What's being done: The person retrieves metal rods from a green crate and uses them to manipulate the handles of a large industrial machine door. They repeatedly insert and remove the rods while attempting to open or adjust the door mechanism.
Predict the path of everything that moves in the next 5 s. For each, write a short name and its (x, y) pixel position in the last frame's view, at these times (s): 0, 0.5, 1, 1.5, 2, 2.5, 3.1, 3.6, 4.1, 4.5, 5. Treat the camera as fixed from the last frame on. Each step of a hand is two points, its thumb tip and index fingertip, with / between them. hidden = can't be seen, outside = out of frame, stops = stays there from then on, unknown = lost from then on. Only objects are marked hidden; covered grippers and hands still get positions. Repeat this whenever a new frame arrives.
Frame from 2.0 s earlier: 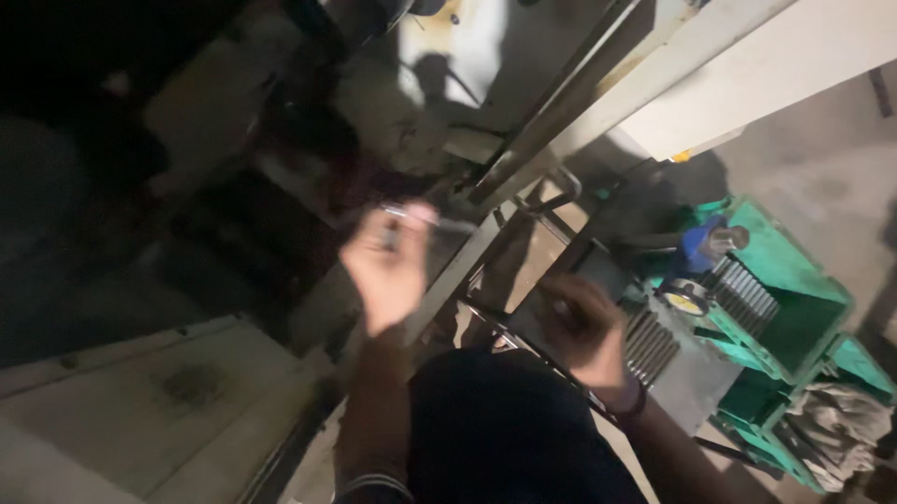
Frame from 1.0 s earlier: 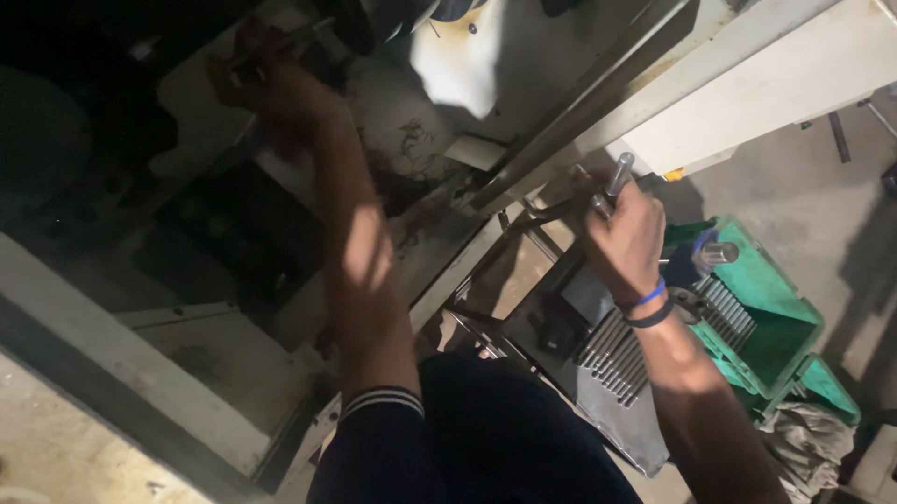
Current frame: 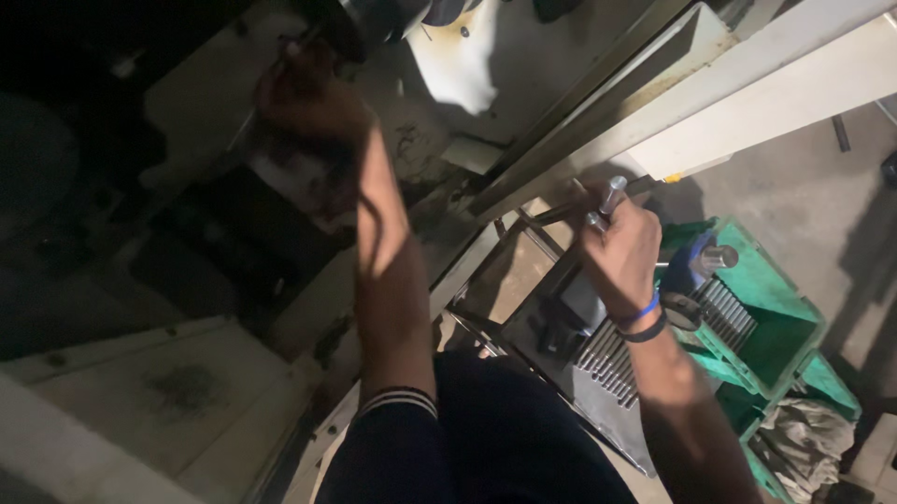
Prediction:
steel rod: (612, 197) (623, 200) (604, 201) (586, 205) (571, 166) (564, 163) (573, 189) (590, 180) (573, 129) (463, 21) (360, 26)
steel rod: (597, 223) (607, 225) (591, 224) (580, 228) (571, 194) (564, 191) (574, 212) (589, 203) (555, 150) hidden hidden
sliding machine door with handle: (729, 73) (729, 73) (729, 73) (729, 73) (729, 73) (729, 73) (729, 73) (729, 73) outside outside (238, 19)
sliding machine door with windows: (42, 455) (42, 455) (42, 455) (42, 455) (42, 455) (42, 455) (42, 455) (42, 455) (42, 455) outside outside
left hand: (303, 53)/(270, 60) (309, 48)/(284, 51) (306, 42)/(283, 38) (314, 41)/(295, 38) (332, 33)/(314, 14) (349, 47)/(333, 7) (312, 14)/(305, 6) (183, 50)/(176, 31) (344, 109)/(326, 109) (209, 299)/(189, 288) outside
right hand: (592, 215)/(584, 188) (592, 197)/(591, 191) (585, 220)/(595, 217) (576, 225)/(584, 213) (572, 200)/(583, 172) (571, 191)/(574, 161) (582, 213)/(588, 174) (591, 200)/(595, 166) (533, 136)/(555, 163) (439, 46)/(444, 35) (321, 37)/(330, 19)

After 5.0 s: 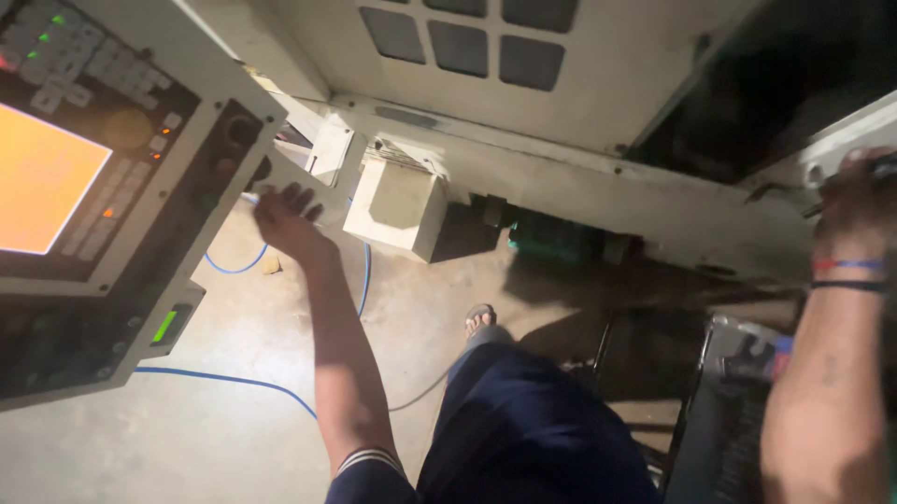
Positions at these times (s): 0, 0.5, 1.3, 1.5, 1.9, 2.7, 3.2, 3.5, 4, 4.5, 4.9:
steel rod: (892, 186) (799, 140) (703, 243) (651, 297) (640, 325) (577, 359) (585, 364) (599, 370) (600, 384) (604, 389) (608, 394)
steel rod: hidden hidden hidden hidden hidden (568, 343) (569, 347) (584, 353) (579, 362) (578, 369) (582, 373)
sliding machine door with handle: (862, 147) outside outside stops
sliding machine door with windows: (476, 49) (492, 45) (527, 66) stops
left hand: (270, 192)/(277, 187) (205, 221)/(234, 206) (546, 258)/(551, 259) (581, 263)/(612, 284) (611, 306)/(623, 320) (569, 375)/(564, 372) (575, 385)/(577, 381) (588, 388)/(589, 384) (591, 397)/(593, 385) (591, 402)/(594, 390) (597, 404)/(600, 396)
right hand: (839, 171)/(856, 163) (752, 147)/(757, 147) (689, 229)/(668, 223) (637, 280)/(611, 275) (616, 311)/(626, 297) (744, 371)/(777, 381) (739, 384)/(783, 383) (745, 390)/(787, 393) (751, 387)/(808, 400) (733, 386)/(763, 401) (719, 387)/(764, 395)

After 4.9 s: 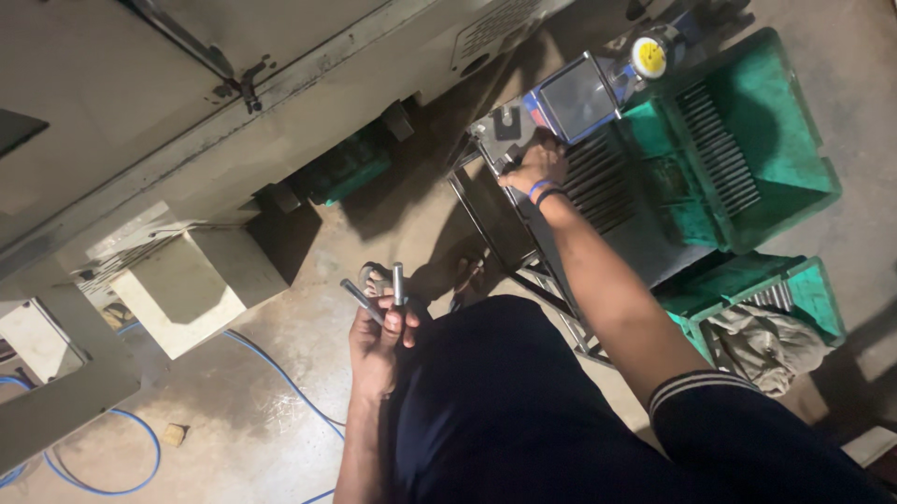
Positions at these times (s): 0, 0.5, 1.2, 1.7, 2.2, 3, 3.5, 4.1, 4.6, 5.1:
steel rod: (398, 295) (415, 281) (430, 277) (433, 275) (424, 281) (386, 283) (360, 297) (362, 295) (391, 288) (431, 290)
steel rod: (366, 304) (390, 290) (415, 288) (416, 285) (415, 284) (374, 291) (350, 298) (351, 302) (371, 306) (411, 299)
black U-shaped snap gauge: (514, 157) (456, 207) (415, 285) (420, 288) (415, 289) (470, 195) (509, 148) (494, 161) (476, 176) (476, 176)
black U-shaped snap gauge: (506, 123) (506, 123) (506, 123) (506, 123) (506, 123) (506, 123) (506, 123) (500, 112) (444, 249) (445, 281)
left hand: (396, 313)/(397, 302) (410, 299)/(407, 296) (410, 303)/(407, 296) (416, 298)/(410, 295) (437, 299)/(412, 288) (403, 279)/(391, 289) (371, 299)/(371, 310) (370, 309)/(369, 311) (386, 306)/(388, 308) (418, 312)/(414, 306)
right hand: (500, 179)/(528, 153) (472, 211)/(465, 199) (430, 275)/(414, 274) (427, 274)/(415, 279) (426, 278)/(404, 279) (480, 181)/(476, 173) (508, 144)/(510, 138) (487, 118)/(521, 98) (439, 241)/(424, 233) (427, 279)/(414, 284)

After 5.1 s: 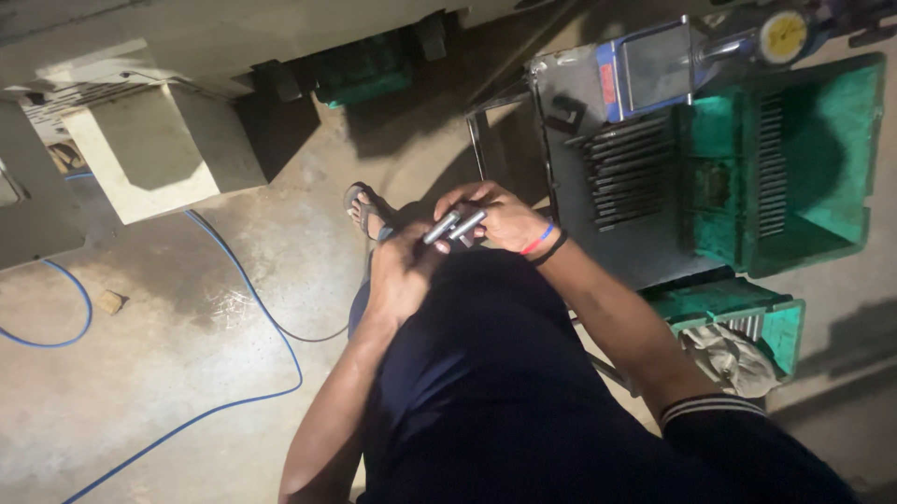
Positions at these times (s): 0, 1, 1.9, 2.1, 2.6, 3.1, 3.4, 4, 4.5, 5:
steel rod: (461, 228) (436, 222) (447, 205) (457, 215) (471, 223) (428, 255) (449, 196) (466, 218) (468, 222) (495, 208)
steel rod: (437, 231) (410, 239) (479, 242) (481, 240) (487, 232) (472, 188) (509, 216) (521, 234) (524, 243) (537, 248)
black U-shaped snap gauge: (467, 224) (472, 191) (462, 208) (467, 212) (472, 220) (468, 211) (498, 207) (507, 228) (505, 236) (524, 243)
left hand: (441, 248)/(437, 239) (423, 239)/(419, 230) (430, 228)/(430, 203) (433, 236)/(439, 212) (444, 239)/(446, 231) (465, 229)/(437, 243) (447, 217)/(456, 201) (445, 226)/(467, 219) (446, 226)/(459, 227) (481, 233)/(466, 230)
right hand: (458, 216)/(443, 216) (467, 174)/(453, 170) (462, 187)/(450, 184) (456, 195)/(446, 198) (454, 211)/(450, 210) (452, 184)/(447, 194) (489, 176)/(483, 188) (499, 191)/(485, 203) (503, 197)/(493, 211) (509, 206)/(482, 209)

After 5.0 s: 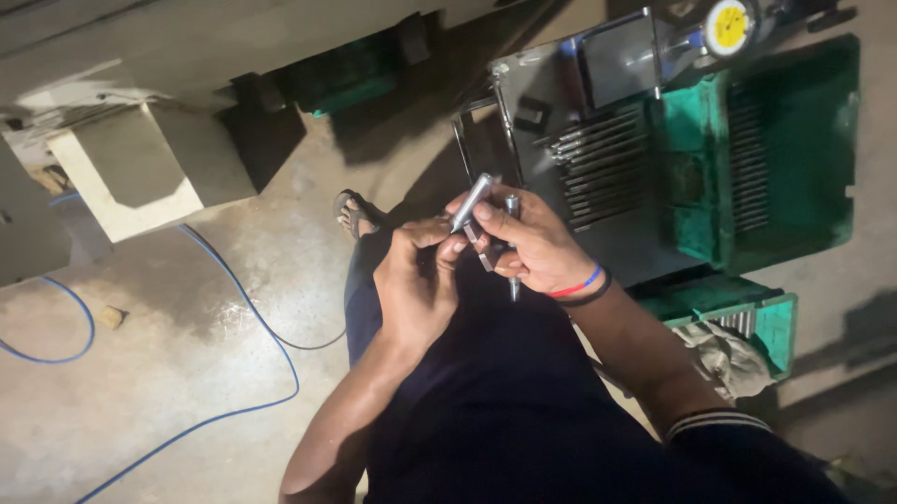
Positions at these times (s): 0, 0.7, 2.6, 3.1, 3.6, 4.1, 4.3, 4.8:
steel rod: (465, 210) (610, 213) hidden hidden hidden (787, 205) hidden hidden
steel rod: (513, 248) (670, 346) (663, 395) (663, 394) (663, 396) (697, 406) (701, 419) (692, 409)
black U-shaped snap gauge: (484, 245) (667, 305) (680, 379) (679, 377) (686, 379) (714, 385) (718, 399) (717, 390)
left hand: (454, 237)/(438, 234) (620, 241)/(620, 206) unknown
right hand: (480, 207)/(456, 212) (684, 298)/(666, 290) (700, 375)/(686, 366) (697, 374)/(683, 365) (704, 376)/(692, 365) (736, 384)/(724, 372) (736, 400)/(725, 388) (735, 397)/(728, 385)

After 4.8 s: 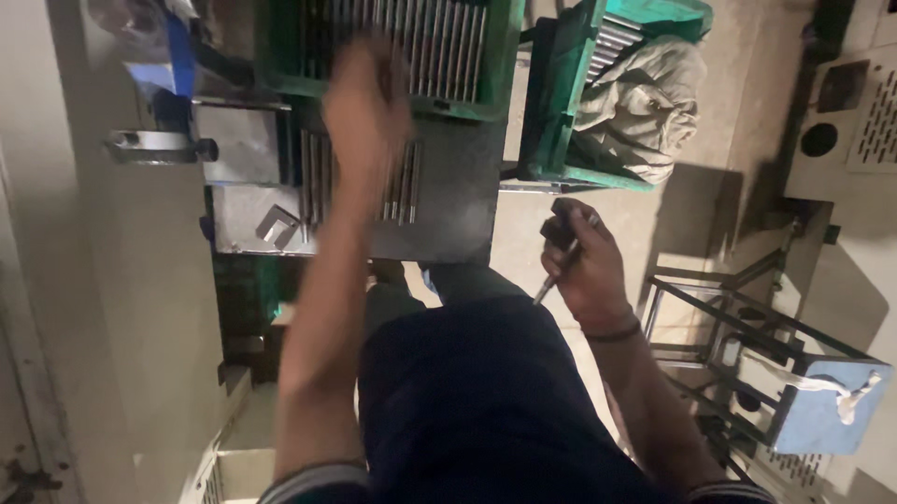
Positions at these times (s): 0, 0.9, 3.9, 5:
steel rod: (559, 266) (400, 196) hidden hidden
black U-shaped snap gauge: (561, 224) (597, 232) (603, 260) (476, 248)
left hand: (393, 71)/(386, 60) (435, 212)/(427, 200) unknown
right hand: (579, 212)/(565, 207) (619, 228)/(624, 208) (616, 255)/(613, 238) (498, 266)/(495, 232)

